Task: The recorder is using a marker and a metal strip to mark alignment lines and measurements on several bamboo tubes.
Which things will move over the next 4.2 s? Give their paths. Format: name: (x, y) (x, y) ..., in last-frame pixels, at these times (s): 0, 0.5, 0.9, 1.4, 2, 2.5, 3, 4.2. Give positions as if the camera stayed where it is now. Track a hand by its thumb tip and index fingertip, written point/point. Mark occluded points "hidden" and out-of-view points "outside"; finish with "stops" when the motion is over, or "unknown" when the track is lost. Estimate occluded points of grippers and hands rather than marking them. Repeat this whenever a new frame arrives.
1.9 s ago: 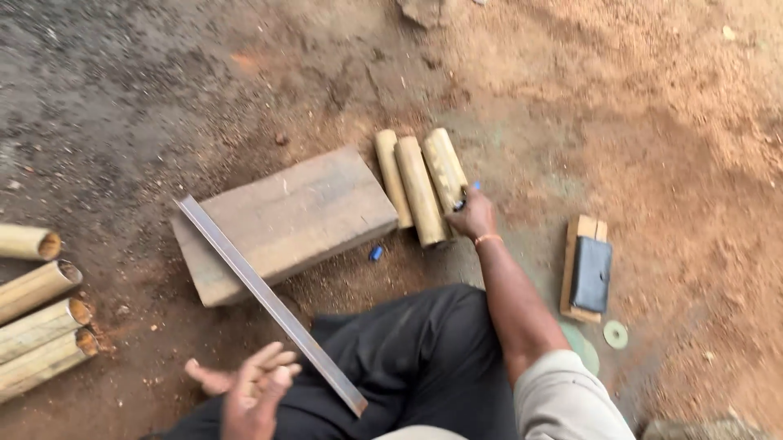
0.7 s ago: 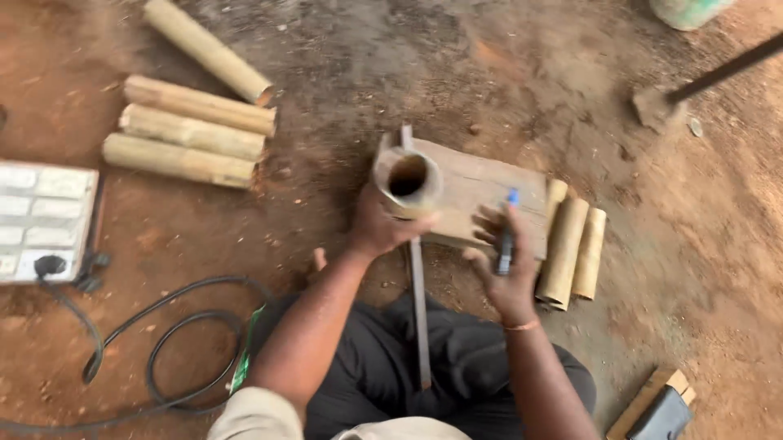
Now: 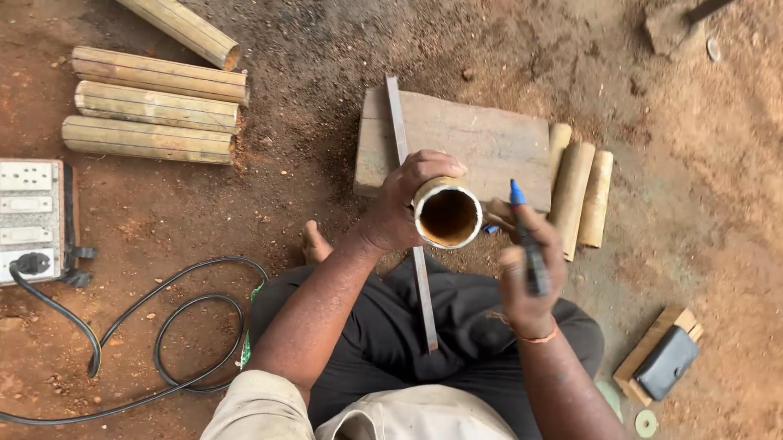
mottled yellowish bamboo tube: (443, 205) (474, 181) (454, 183) (453, 185) (454, 184) (447, 181) (449, 173) (436, 167)
black marker with blue tip: (529, 241) (520, 215) (568, 264) (491, 302) (487, 296) (494, 294) (467, 250) (474, 232)
left hand: (469, 232)/(458, 176) (491, 221)/(484, 168) (478, 218)/(464, 177) (480, 211)/(461, 178) (481, 213)/(463, 177) (487, 203)/(447, 155) (478, 188)/(437, 152) (466, 193)/(436, 140)
right hand: (522, 246)/(530, 203) (469, 232)/(520, 192) (548, 265)/(561, 235) (456, 269)/(479, 271) (459, 261)/(474, 265) (459, 260)/(481, 261) (443, 222)/(465, 222) (444, 204)/(467, 202)

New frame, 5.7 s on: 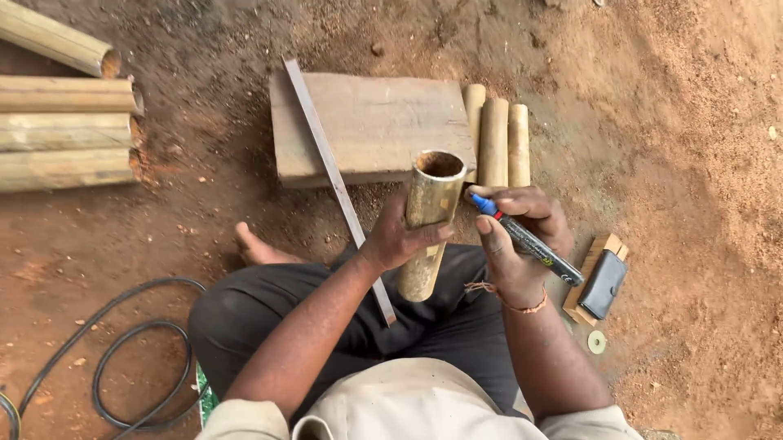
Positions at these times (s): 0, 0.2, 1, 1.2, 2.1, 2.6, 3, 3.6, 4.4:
black marker with blue tip: (526, 238) (513, 242) (493, 227) (496, 230) (500, 216) (496, 212) (509, 207) (499, 209) (498, 221)
left hand: (450, 233)/(446, 192) (448, 235)/(443, 187) (441, 230)/(442, 184) (439, 234)/(435, 176) (440, 225)/(443, 178) (439, 225)/(445, 181) (421, 218)/(443, 179) (407, 221)/(450, 195) (415, 231)/(442, 190)
right hand: (478, 222)/(506, 207) (470, 216)/(496, 208) (446, 196)/(470, 191) (451, 199)/(470, 194) (458, 192)/(483, 184) (456, 185)/(475, 179) (465, 185)/(486, 179) (452, 188)/(475, 179) (455, 192)/(472, 184)

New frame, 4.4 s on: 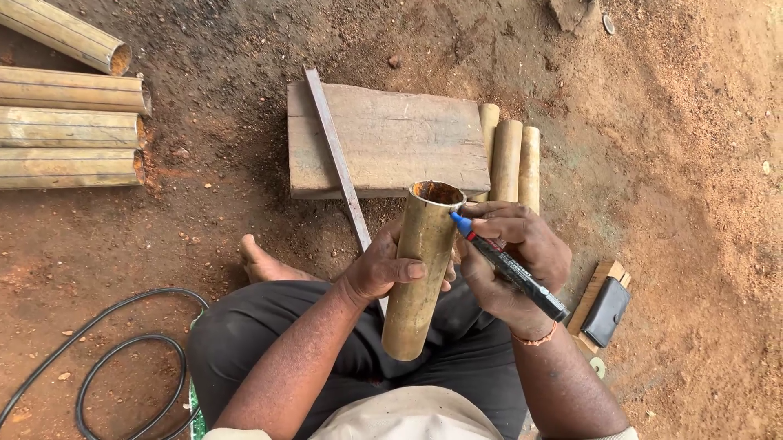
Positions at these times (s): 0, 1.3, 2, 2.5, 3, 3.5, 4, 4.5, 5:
mottled yellowish bamboo tube: (420, 273) (413, 232) (415, 241) (415, 240) (418, 246) (416, 247) (416, 252) (407, 260) (413, 253)
black marker with blue tip: (509, 266) (513, 258) (493, 230) (486, 223) (518, 222) (504, 222) (524, 219) (543, 228) (509, 246)
left hand: (421, 269)/(447, 226) (441, 231)/(429, 197) (440, 248)/(436, 193) (436, 246)/(435, 206) (431, 239)/(443, 203) (424, 244)/(446, 200) (422, 240)/(441, 202) (392, 235)/(446, 209) (408, 247)/(443, 209)
right hand: (465, 233)/(484, 228) (489, 250)/(499, 201) (447, 197)/(465, 190) (445, 200)/(459, 190) (468, 196)/(492, 185) (451, 193)/(473, 189) (465, 197)/(482, 196) (484, 210)/(511, 193) (493, 237)/(501, 198)

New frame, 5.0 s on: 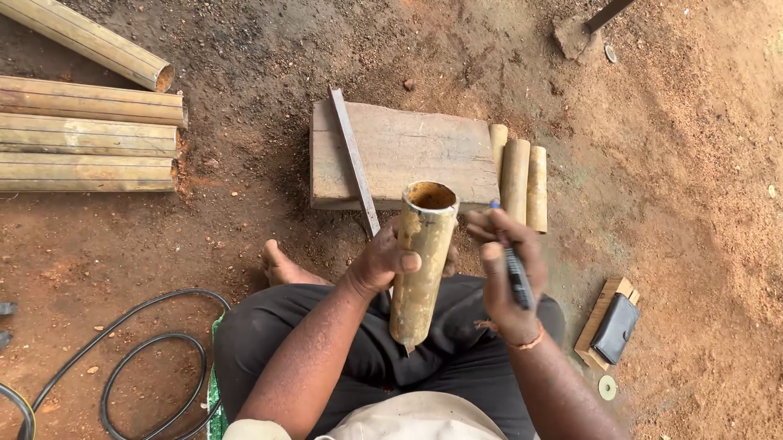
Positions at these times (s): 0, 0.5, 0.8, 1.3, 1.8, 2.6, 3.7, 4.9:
mottled yellowish bamboo tube: (421, 266) (404, 241) (415, 222) (417, 222) (431, 226) (418, 234) (432, 242) (432, 244)
black marker with blue tip: (514, 262) (444, 308) (446, 271) (453, 266) (456, 263) (445, 265) (458, 269) (461, 271)
left hand: (417, 260)/(450, 225) (393, 223)/(415, 188) (432, 230)/(413, 186) (428, 225)/(418, 187) (463, 233)/(419, 181) (445, 223)/(406, 187) (456, 230)/(413, 190) (448, 232)/(419, 191)
right hand: (498, 252)/(505, 215) (407, 322)/(420, 273) (412, 281)/(422, 246) (435, 279)/(421, 241) (441, 274)/(422, 240) (426, 278)/(417, 236) (442, 288)/(415, 248) (441, 292)/(423, 242)

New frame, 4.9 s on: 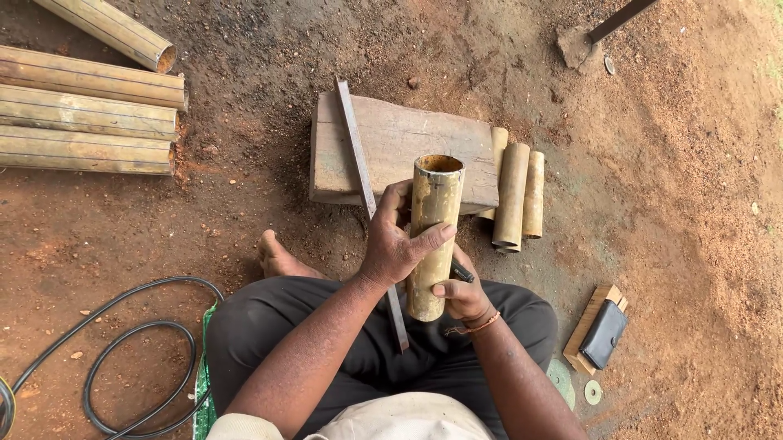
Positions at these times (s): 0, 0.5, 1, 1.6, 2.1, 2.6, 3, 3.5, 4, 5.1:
mottled yellowish bamboo tube: (432, 240) (421, 224) (396, 197) (409, 203) (415, 218) (416, 223) (414, 218) (423, 222) (421, 222) (415, 234)
black marker with blue tip: (459, 269) (448, 258) (508, 225) (499, 191) (500, 202) (504, 201) (507, 200) (501, 207) stops
left hand: (450, 229)/(423, 186) (436, 216)/(423, 186) (394, 173)/(388, 148) (440, 201)/(403, 165) (425, 210)/(419, 187) (437, 219)/(422, 193) (443, 211)/(411, 181) (440, 219)/(429, 190) (438, 220)/(427, 191) (414, 215)/(428, 210)
right hand: (438, 288)/(422, 238) (420, 271)/(427, 232) (514, 220)/(487, 189) (493, 181)/(487, 164) (463, 186)/(480, 179) (478, 187)/(484, 179) (480, 184)/(490, 175) (469, 189)/(483, 183) (467, 186)/(482, 180) (467, 191)/(480, 186)

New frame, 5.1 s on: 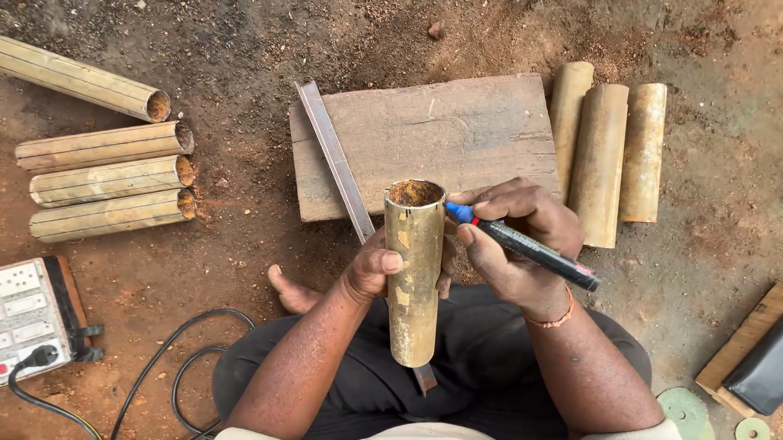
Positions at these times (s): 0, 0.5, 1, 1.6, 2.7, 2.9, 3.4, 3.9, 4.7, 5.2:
mottled yellowish bamboo tube: (414, 275) (411, 275) (412, 275) (408, 275) (408, 211) (425, 229) (435, 239) (433, 240) (430, 244) (429, 251)
black marker with blue tip: (521, 246) (507, 251) (506, 251) (520, 250) (501, 237) (501, 243) (510, 232) (508, 232) (539, 235) (515, 234)
left hand: (395, 262)/(450, 224) (393, 261)/(446, 224) (393, 262)/(446, 225) (389, 257)/(445, 226) (423, 215)/(414, 174) (444, 239)/(435, 193) (457, 255)/(448, 200) (456, 255)/(447, 199) (445, 249)/(437, 192) (430, 248)/(447, 199)
right hand: (465, 225)/(487, 212) (450, 230)/(473, 216) (450, 227)/(473, 215) (458, 237)/(478, 221) (457, 232)/(463, 188) (469, 239)/(470, 198) (467, 211)/(492, 199) (460, 212)/(486, 201) (506, 222)/(523, 194) (470, 212)/(494, 202)

